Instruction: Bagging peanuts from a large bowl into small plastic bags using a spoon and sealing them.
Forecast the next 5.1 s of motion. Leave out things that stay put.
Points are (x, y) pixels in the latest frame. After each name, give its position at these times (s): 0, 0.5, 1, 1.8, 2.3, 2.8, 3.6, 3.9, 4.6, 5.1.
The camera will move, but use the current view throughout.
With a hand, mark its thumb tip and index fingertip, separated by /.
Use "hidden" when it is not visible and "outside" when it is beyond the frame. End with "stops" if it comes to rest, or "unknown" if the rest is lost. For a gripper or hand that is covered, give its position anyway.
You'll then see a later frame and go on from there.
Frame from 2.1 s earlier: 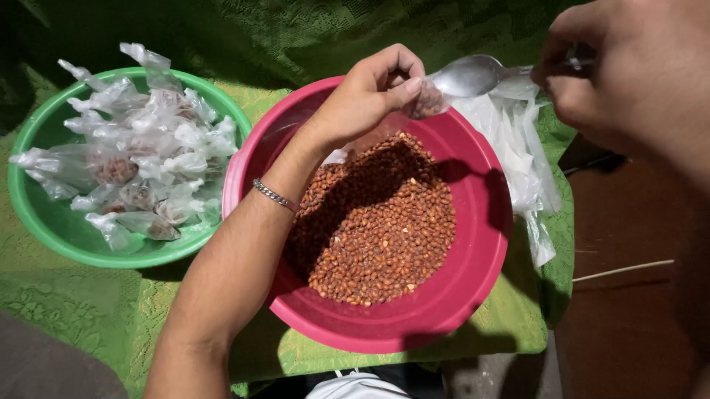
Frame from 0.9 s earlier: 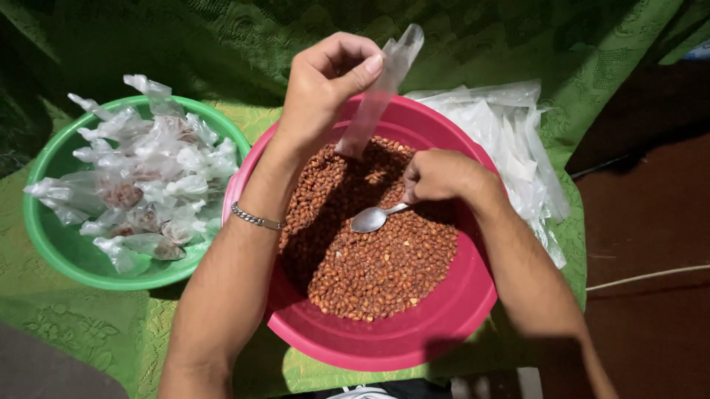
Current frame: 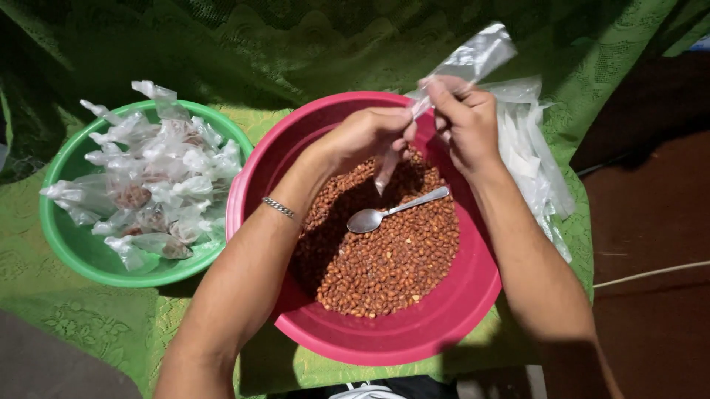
small clear plastic bag: (426, 102) (413, 97) (393, 125) (387, 143) (401, 135) (394, 167) (381, 141) (374, 120) (378, 135) (399, 131)
left hand: (414, 118)/(414, 139) (397, 109)/(384, 134) (390, 119)/(382, 143) (396, 137)/(401, 136) (412, 126)/(420, 121) (382, 164)/(377, 146) (388, 114)/(383, 118) (386, 115)/(386, 117) (386, 133)/(386, 131) (391, 112)/(406, 109)
right hand: (430, 83)/(424, 85) (466, 71)/(513, 33) (397, 139)/(394, 129) (403, 110)/(404, 123) (405, 125)/(401, 113) (397, 157)/(400, 168) (385, 127)/(383, 142) (375, 137)/(373, 143) (381, 128)/(384, 128) (408, 115)/(412, 119)

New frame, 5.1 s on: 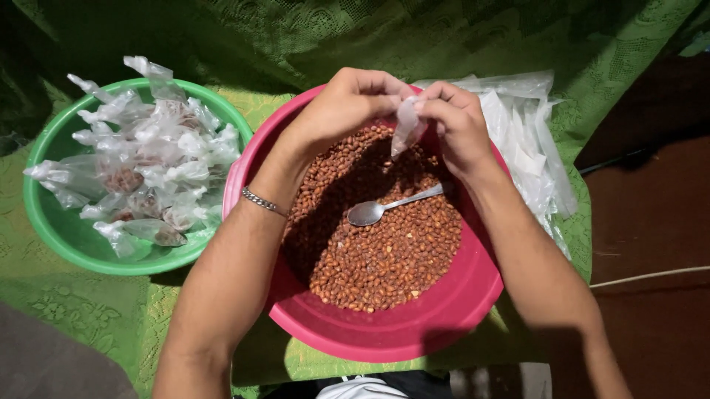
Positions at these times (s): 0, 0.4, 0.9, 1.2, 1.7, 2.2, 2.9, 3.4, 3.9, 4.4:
small clear plastic bag: (407, 124) (420, 125) (407, 122) (401, 122) (297, 45) (226, 116) (139, 203) stops
left hand: (400, 104)/(415, 101) (415, 114)/(422, 100) (392, 93)/(397, 91) (377, 84)/(381, 80) (272, 25)/(268, 25) (109, 187)/(105, 191) (412, 64)/(423, 35) (380, 75)/(386, 62) (385, 85)/(389, 71) (390, 86)/(393, 75)
right hand: (417, 108)/(421, 111) (418, 109)/(432, 115) (411, 123)/(410, 117) (397, 124)/(409, 124) (402, 109)/(406, 113) (399, 107)/(402, 111) (421, 109)/(426, 115) (557, 59)/(560, 62) (539, 136)/(540, 137) (534, 128)/(537, 124)

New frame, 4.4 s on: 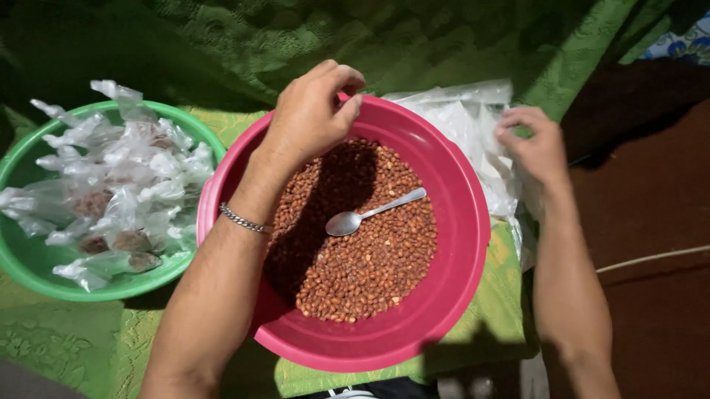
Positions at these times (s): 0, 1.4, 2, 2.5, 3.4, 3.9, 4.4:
metal spoon: (374, 212) (374, 212) (374, 212) (367, 220) (341, 203) (352, 199) (454, 186)
small clear plastic bag: hidden (345, 133) (356, 130) (349, 117) (341, 111) (340, 119) (388, 166)
left hand: (358, 98)/(361, 87) (360, 100)/(349, 46) (368, 98)/(370, 95) (359, 75)/(353, 84) (351, 72)/(354, 73) (362, 97)/(357, 96) (388, 160)/(389, 163)
right hand: (497, 132)/(500, 129) (369, 139)/(366, 132) (372, 154)/(375, 149) (397, 204)/(389, 213) (356, 195)/(356, 200) (368, 194)/(370, 199) (476, 186)/(477, 192)

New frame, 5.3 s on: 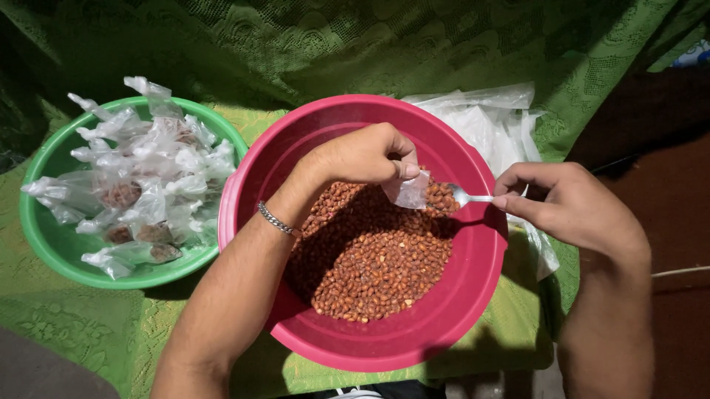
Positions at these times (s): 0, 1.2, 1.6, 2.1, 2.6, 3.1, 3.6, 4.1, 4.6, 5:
metal spoon: (473, 198) (486, 172) (498, 155) (509, 138) (515, 121) (531, 76) (472, 150) (420, 189) (381, 219) (408, 219)
small clear plastic bag: (405, 188) (420, 180) (419, 174) (423, 167) (417, 160) (402, 127) (383, 111) (380, 114) (396, 135) (397, 143)
left hand: (415, 171)/(405, 183) (436, 161)/(431, 167) (435, 151)/(434, 158) (436, 147)/(435, 153) (435, 136)/(433, 140) (417, 98)/(418, 96) (396, 65)/(391, 70) (395, 67)/(393, 70) (420, 102)/(416, 103) (423, 113)/(421, 113)
right hand: (495, 200)/(494, 205) (517, 175)/(504, 158) (540, 158)/(534, 160) (567, 139)/(549, 141) (563, 130)/(547, 125) (581, 84)/(569, 87) (494, 156)/(497, 141) (451, 188)/(424, 181) (392, 218)/(395, 216) (425, 219)/(424, 222)

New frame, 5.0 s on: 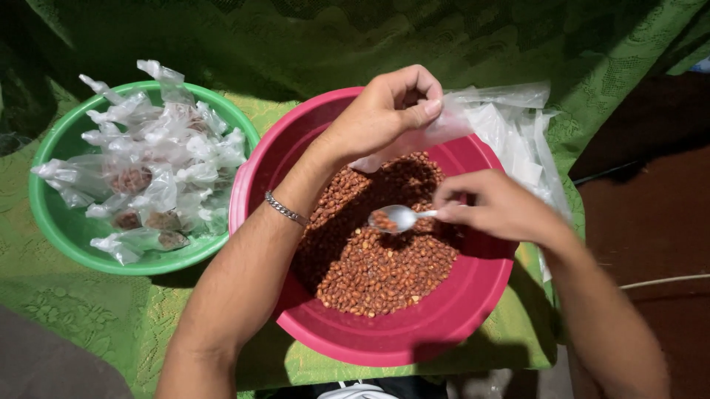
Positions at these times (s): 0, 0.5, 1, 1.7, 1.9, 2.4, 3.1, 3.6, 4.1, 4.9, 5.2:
metal spoon: (419, 215) (557, 145) (548, 130) (532, 171) (522, 183) (525, 180) (514, 185) (512, 162) (555, 104) (395, 209) (402, 204)
small clear plastic bag: (413, 137) (424, 147) (419, 145) (391, 186) (394, 190) (395, 195) (395, 198) (396, 192) (415, 155) (381, 100) (381, 95)
left hand: (441, 108)/(439, 108) (451, 125)/(447, 125) (448, 114)/(444, 113) (426, 157)/(434, 158) (435, 157)/(440, 163) (428, 164)/(439, 169) (432, 168)/(444, 171) (448, 153)/(450, 158) (441, 106)/(439, 104) (395, 44)/(391, 52) (389, 43)/(383, 50)
right hand: (437, 216)/(435, 219) (596, 152)/(597, 145) (578, 131)/(585, 128) (559, 177)/(563, 177) (550, 188)/(549, 190) (552, 187)/(553, 188) (544, 186)/(545, 188) (570, 160)/(563, 169) (588, 104)/(600, 107) (407, 199)/(406, 193) (383, 110)/(377, 109)

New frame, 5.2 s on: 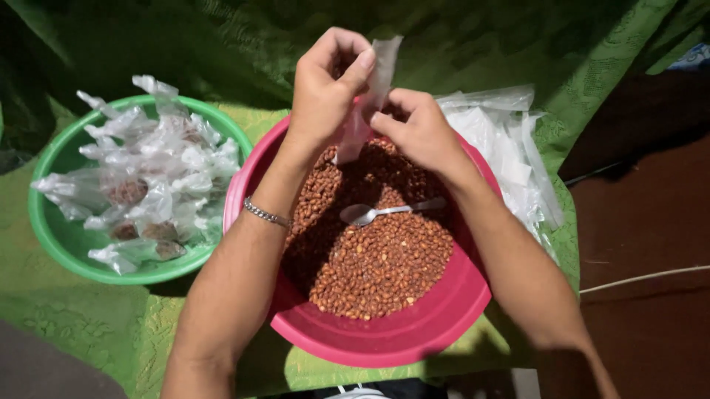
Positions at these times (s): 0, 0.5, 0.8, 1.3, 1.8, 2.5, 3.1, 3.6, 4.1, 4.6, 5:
small clear plastic bag: (367, 102) (412, 96) (420, 96) (399, 112) (382, 125) (403, 133) (391, 181) (391, 167) (378, 138) (375, 127) (372, 144)
left hand: (372, 52)/(367, 59) (402, 105)/(407, 126) (407, 108)/(406, 133) (389, 117)/(375, 142) (385, 114)/(381, 134) (408, 138)/(411, 113) (400, 170)/(397, 164) (370, 151)/(369, 160) (376, 124)/(375, 124) (376, 124)/(375, 129) (383, 136)/(376, 143)
right hand: (371, 116)/(365, 116) (407, 86)/(408, 95) (435, 83)/(435, 89) (416, 114)/(448, 40) (385, 135)/(384, 139) (406, 118)/(403, 128) (395, 148)/(399, 161) (383, 148)/(378, 156) (378, 133)/(378, 146) (375, 156)/(376, 155) (376, 143)/(378, 136)

